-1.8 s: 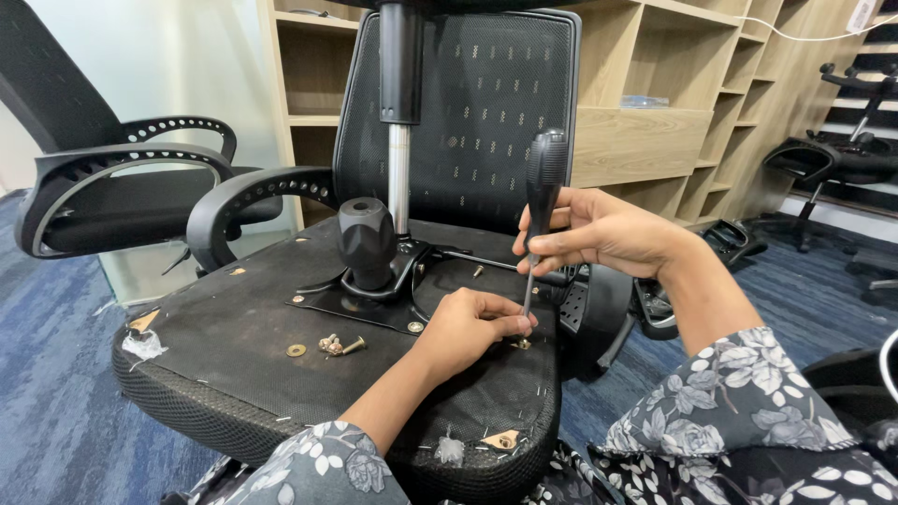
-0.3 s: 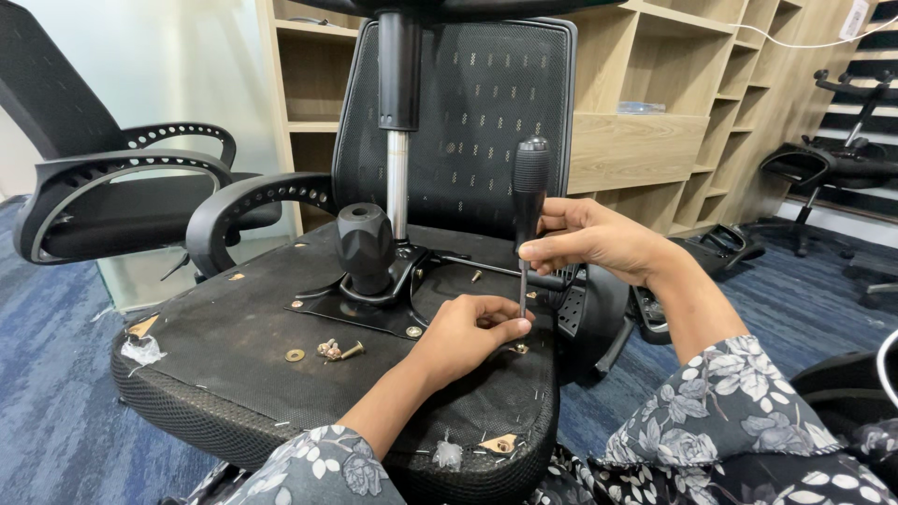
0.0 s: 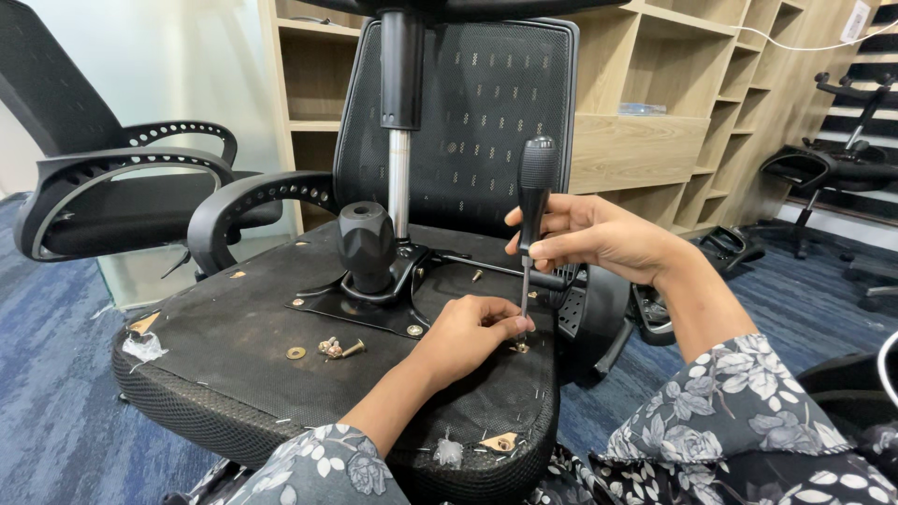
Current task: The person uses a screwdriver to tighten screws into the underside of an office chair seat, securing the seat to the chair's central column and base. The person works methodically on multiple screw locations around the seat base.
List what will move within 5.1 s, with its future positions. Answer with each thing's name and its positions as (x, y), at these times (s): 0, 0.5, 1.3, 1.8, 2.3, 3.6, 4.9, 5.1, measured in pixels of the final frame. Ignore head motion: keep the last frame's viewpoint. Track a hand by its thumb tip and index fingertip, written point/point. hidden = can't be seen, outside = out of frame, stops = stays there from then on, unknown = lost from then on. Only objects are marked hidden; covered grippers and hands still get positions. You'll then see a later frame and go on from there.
right hand: (537, 250)/(510, 224) (531, 247)/(523, 237) (542, 230)/(514, 183) (546, 232)/(519, 189) (551, 235)/(529, 203) (537, 236)/(515, 212) (531, 240)/(514, 227) (534, 239)/(519, 229)

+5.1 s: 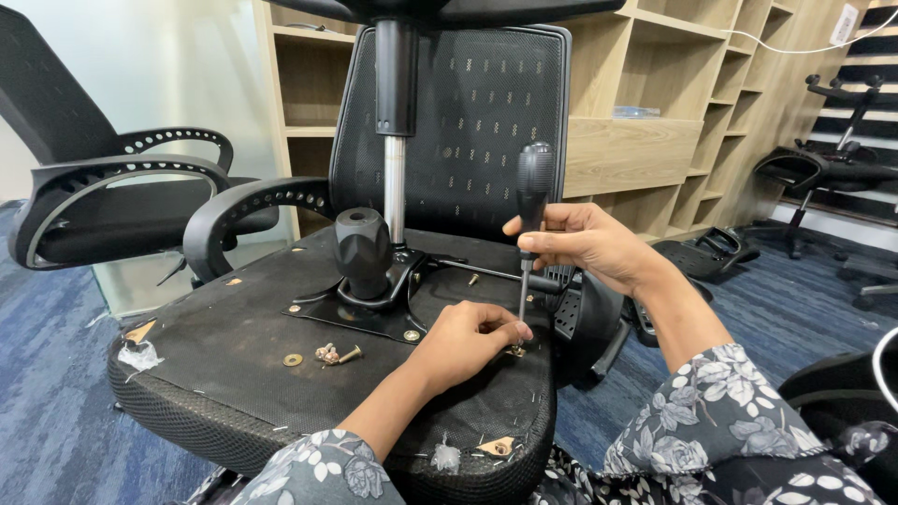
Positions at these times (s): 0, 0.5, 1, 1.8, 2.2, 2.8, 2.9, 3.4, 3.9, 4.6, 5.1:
right hand: (531, 242)/(516, 233) (534, 236)/(513, 201) (531, 235)/(515, 218) (537, 246)/(505, 226) (536, 251)/(525, 231) (555, 246)/(527, 205) (556, 245)/(526, 199) (552, 246)/(524, 202) (539, 253)/(532, 239) (538, 238)/(506, 207) (538, 246)/(514, 231)

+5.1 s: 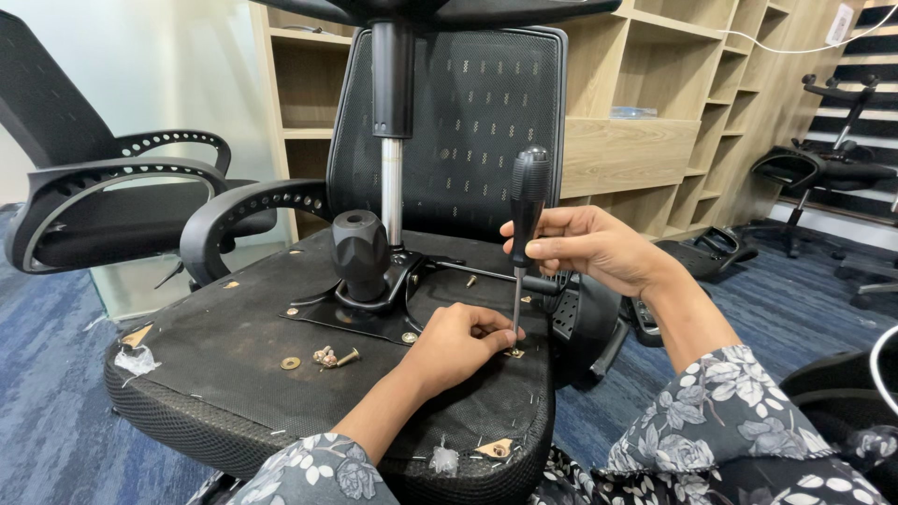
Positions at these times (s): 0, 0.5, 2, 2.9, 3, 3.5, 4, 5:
black-handled screwdriver: (523, 238) (532, 238) (532, 238) (525, 237) (526, 236) (532, 239) (525, 238) (552, 241)
right hand: (534, 248)/(510, 234) (520, 257)/(519, 253) (524, 248)/(524, 241) (528, 252)/(509, 243) (529, 252)/(513, 244) (527, 252)/(508, 234) (532, 254)/(506, 236) (548, 264)/(516, 235)

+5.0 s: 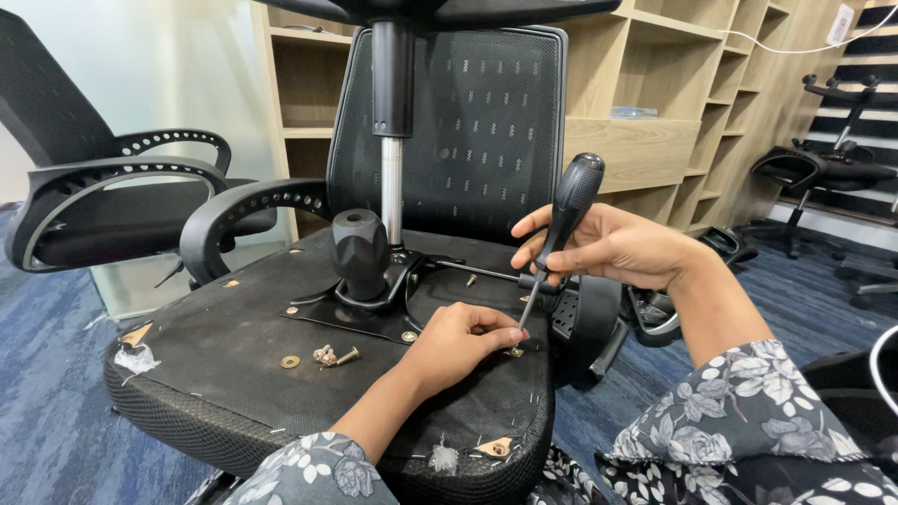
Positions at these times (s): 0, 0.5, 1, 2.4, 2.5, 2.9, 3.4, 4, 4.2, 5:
black-handled screwdriver: (554, 241) (542, 241) (536, 239) (512, 239) (508, 240) (454, 301) (481, 236) (515, 237) (519, 238) (525, 240)
left hand: (518, 338)/(517, 336) (511, 337)/(516, 331) (511, 339)/(516, 332) (510, 337)/(511, 334) (511, 340)/(512, 336) (493, 352)/(504, 359) (509, 337)/(517, 325) stops
right hand: (551, 264)/(518, 235) (542, 251)/(518, 237) (527, 260)/(524, 248) (525, 257)/(506, 243) (529, 250)/(507, 232) (484, 324)/(446, 278) (498, 255)/(473, 224) (515, 252)/(500, 214) (515, 258)/(501, 212) (538, 249)/(510, 229)

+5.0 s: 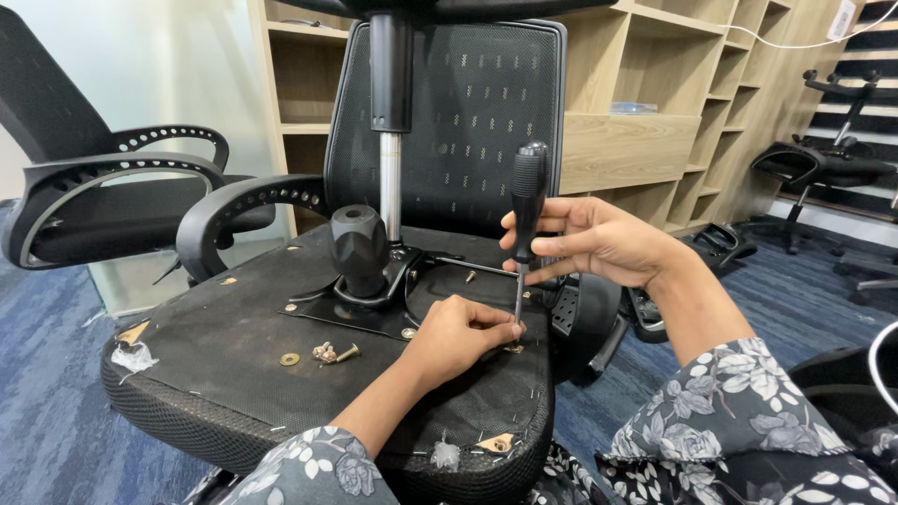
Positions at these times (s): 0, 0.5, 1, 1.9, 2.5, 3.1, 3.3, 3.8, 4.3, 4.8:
black-handled screwdriver: (525, 234) (533, 234) (521, 236) (514, 235) (517, 233) (536, 207) (538, 221) (551, 244) (556, 248) (552, 256)
round-headed brass screw: (326, 351) (326, 351) (326, 351) (326, 351) (336, 362) (470, 395) (525, 408) (521, 425) stops
left hand: (515, 333)/(512, 326) (516, 334)/(521, 327) (515, 336)/(520, 330) (501, 338)/(506, 325) (360, 347)/(360, 323) (507, 388)/(498, 380) (524, 416)/(533, 389) (520, 437)/(517, 422) (511, 441)/(516, 416) (512, 444)/(508, 389)
right hand: (538, 244)/(509, 224) (534, 260)/(520, 243) (530, 257)/(499, 240) (520, 254)/(510, 248) (524, 243)/(516, 241) (551, 198)/(529, 214) (553, 203)/(523, 217) (565, 243)/(539, 246) (570, 258)/(541, 250) (566, 268)/(532, 254)

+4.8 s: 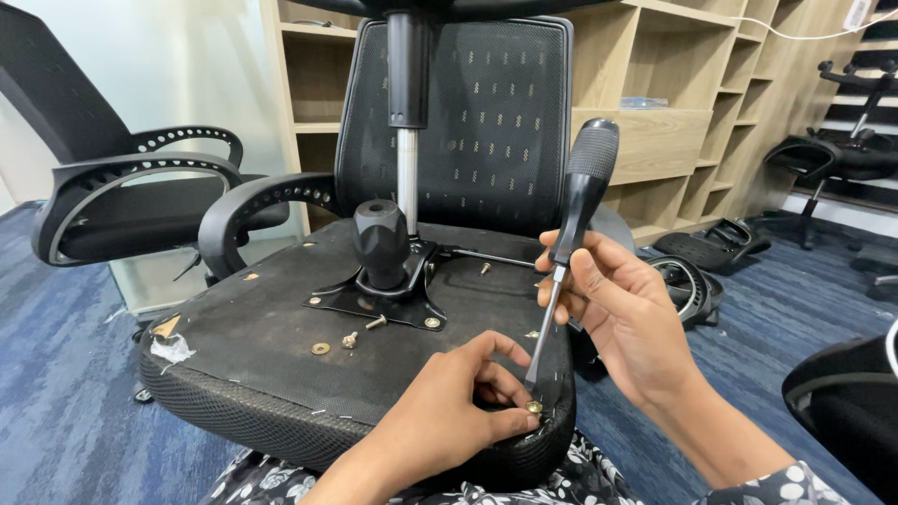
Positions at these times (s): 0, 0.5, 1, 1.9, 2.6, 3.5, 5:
black-handled screwdriver: (568, 243) (558, 254) (550, 257) stops
left hand: (532, 422)/(526, 371) (529, 423)/(527, 371) (531, 430)/(533, 383) (541, 375)/(554, 361) (537, 366)/(542, 359) (543, 375)/(535, 373) (540, 332)/(563, 332)
right hand: (582, 253)/(548, 242) (572, 258)/(537, 252) (565, 272)/(534, 258) (563, 281)/(550, 253) (575, 267)/(560, 262) (550, 271)/(535, 257) (590, 247)/(516, 226)

